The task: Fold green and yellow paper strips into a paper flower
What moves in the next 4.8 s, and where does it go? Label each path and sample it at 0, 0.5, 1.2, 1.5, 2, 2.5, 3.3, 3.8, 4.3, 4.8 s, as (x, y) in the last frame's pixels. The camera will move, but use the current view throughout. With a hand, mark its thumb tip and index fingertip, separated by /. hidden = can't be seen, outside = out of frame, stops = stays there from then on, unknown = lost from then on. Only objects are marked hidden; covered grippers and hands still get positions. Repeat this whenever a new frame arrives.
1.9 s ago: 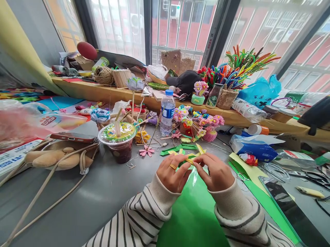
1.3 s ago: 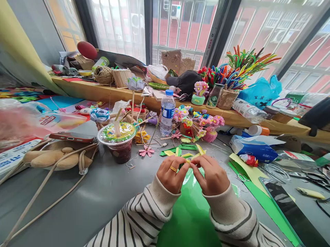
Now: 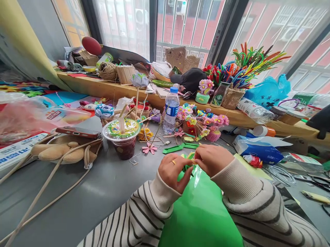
green and yellow paper flower: (190, 161) (190, 161) (184, 158) (184, 157) stops
left hand: (192, 169)/(193, 164) (189, 161)/(187, 162) (184, 160)/(184, 160) (181, 159)/(183, 158) (183, 162)/(185, 159) (180, 161)/(183, 157) (180, 163)/(185, 161) (179, 164)/(184, 161) (178, 165)/(184, 161) (180, 167)/(186, 162)
right hand: (197, 158)/(198, 160) (196, 157)/(197, 160) (189, 157)/(189, 158) (188, 161)/(186, 157) (190, 161)/(186, 158) stops

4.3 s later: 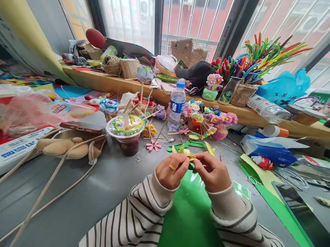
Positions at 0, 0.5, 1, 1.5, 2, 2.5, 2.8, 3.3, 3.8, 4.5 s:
green and yellow paper flower: (187, 156) (188, 157) (188, 156) (187, 156) (187, 155) (187, 155) (187, 156) (188, 155) (187, 154) (184, 149)

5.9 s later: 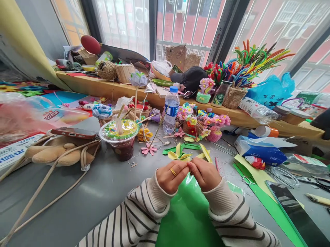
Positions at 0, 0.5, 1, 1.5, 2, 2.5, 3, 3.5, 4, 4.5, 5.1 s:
green and yellow paper flower: (179, 157) (187, 175) (184, 186) (182, 193) (180, 191) (185, 180) (189, 172) (189, 173) (189, 173) (191, 192) (181, 195)
left hand: (187, 173)/(192, 168) (189, 169)/(192, 170) (188, 174)/(185, 170) (188, 178)/(184, 175) (188, 175)/(184, 173) (186, 164)/(187, 165) (190, 180)/(188, 161) (193, 183)/(190, 162) (191, 182)/(188, 162) (169, 150)/(190, 170) (189, 175)/(185, 176)
right hand: (190, 163)/(191, 173) (192, 164)/(192, 176) (192, 177)/(191, 174) (186, 180)/(192, 179) (186, 178)/(191, 177) (192, 169)/(196, 169) (194, 165)/(198, 166) (193, 166)/(197, 168) (193, 167)/(198, 170) (196, 177)/(199, 176) (188, 183)/(193, 183)

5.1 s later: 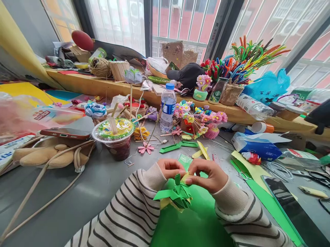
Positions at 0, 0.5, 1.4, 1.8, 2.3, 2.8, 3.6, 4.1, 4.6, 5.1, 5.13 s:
green and yellow paper flower: (178, 193) (177, 195) (175, 190) (176, 187) (182, 183) (180, 188) (177, 188) (177, 186) (177, 181) stops
left hand: (186, 172)/(183, 173) (186, 174)/(182, 175) (184, 170)/(180, 174) (186, 170)/(180, 172) (183, 165)/(184, 169) (188, 178)/(184, 174) (184, 183)/(183, 173) (183, 183)/(183, 171) (185, 177)/(184, 169) stops
right hand: (185, 181)/(190, 181) (184, 182)/(188, 182) (183, 178)/(187, 178) (183, 175)/(187, 177) (187, 172)/(191, 172) (187, 178)/(189, 177) (185, 181)/(186, 178) (184, 178)/(186, 177) (185, 175)/(187, 175) stops

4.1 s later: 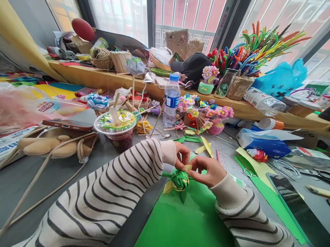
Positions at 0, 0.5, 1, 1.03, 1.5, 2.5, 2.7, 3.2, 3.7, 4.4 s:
green and yellow paper flower: (179, 180) (179, 175) (178, 174) (178, 175) (181, 176) (182, 171) (183, 171) (185, 167) (191, 156) (187, 154)
left hand: (185, 177)/(186, 165) (187, 172)/(186, 163) (184, 170)/(185, 162) (185, 171)/(185, 163) (189, 174)/(188, 163) (185, 163)/(186, 161) (184, 161)/(186, 160) (185, 158)/(187, 157) (186, 164)/(185, 144) (190, 159)/(184, 144)
right hand: (187, 173)/(189, 171) (187, 169)/(189, 169) (186, 169)/(188, 168) (186, 169)/(188, 168) (189, 170)/(191, 168) (190, 165)/(190, 165) (191, 163)/(191, 164) (193, 160)/(191, 160) (201, 153)/(199, 153) (198, 157)/(192, 146)

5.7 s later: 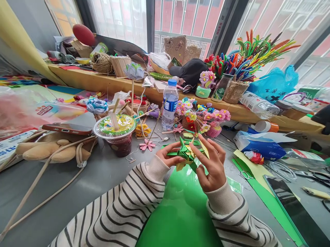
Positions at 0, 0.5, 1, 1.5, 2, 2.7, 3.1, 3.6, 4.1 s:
green and yellow paper flower: (187, 154) (187, 155) (185, 152) (189, 160) (192, 158) (195, 153) (188, 157) (181, 148) (178, 148)
left hand: (184, 159)/(182, 143) (183, 161)/(181, 142) (187, 163)/(177, 144) (187, 171)/(184, 149) (185, 165)/(184, 151) (189, 166)/(186, 156) (184, 153)/(178, 154) (182, 152)/(176, 149) (180, 149)/(177, 149)
right hand: (202, 165)/(191, 146) (214, 160)/(198, 146) (206, 153)/(207, 136) (201, 154)/(199, 152) (203, 153)/(199, 151) (209, 153)/(204, 149) (201, 159)/(195, 154) (197, 160)/(197, 155) (191, 161)/(189, 161)

